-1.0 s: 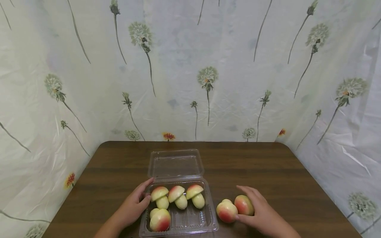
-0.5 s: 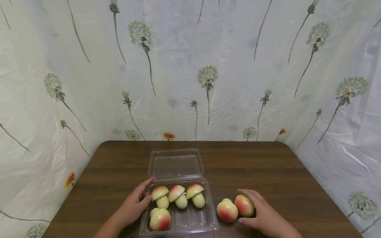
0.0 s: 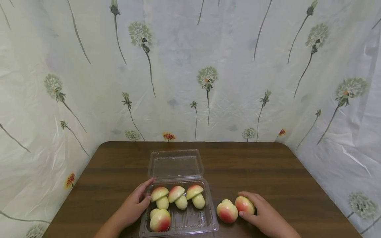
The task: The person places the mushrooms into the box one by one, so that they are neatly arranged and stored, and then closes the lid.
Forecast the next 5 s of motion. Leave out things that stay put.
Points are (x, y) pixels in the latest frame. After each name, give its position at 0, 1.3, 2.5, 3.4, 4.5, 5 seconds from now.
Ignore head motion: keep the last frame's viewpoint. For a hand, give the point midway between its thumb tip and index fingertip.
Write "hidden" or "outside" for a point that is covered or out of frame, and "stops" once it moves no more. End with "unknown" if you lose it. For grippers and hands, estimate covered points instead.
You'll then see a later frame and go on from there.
yellow toy mushroom with red-tinted cap: (245, 206) (242, 197) (220, 202) (206, 208) (190, 212) (184, 214)
right hand: (243, 199) (242, 192) (222, 198) (209, 204) (194, 209) (188, 210)

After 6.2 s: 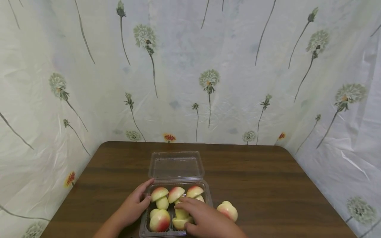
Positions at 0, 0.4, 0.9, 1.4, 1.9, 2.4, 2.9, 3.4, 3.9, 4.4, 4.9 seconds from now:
right hand: (188, 212) (186, 212) (184, 214) (184, 216) (188, 204) (204, 193) (215, 194) (225, 192) (228, 198) (229, 205) (230, 203)

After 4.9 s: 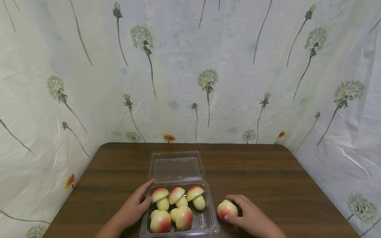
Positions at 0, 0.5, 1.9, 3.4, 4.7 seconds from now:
yellow toy mushroom with red-tinted cap: (227, 211) (227, 210) (223, 202) (202, 214) (198, 216)
right hand: (230, 203) (230, 203) (228, 196) (208, 211) (199, 210)

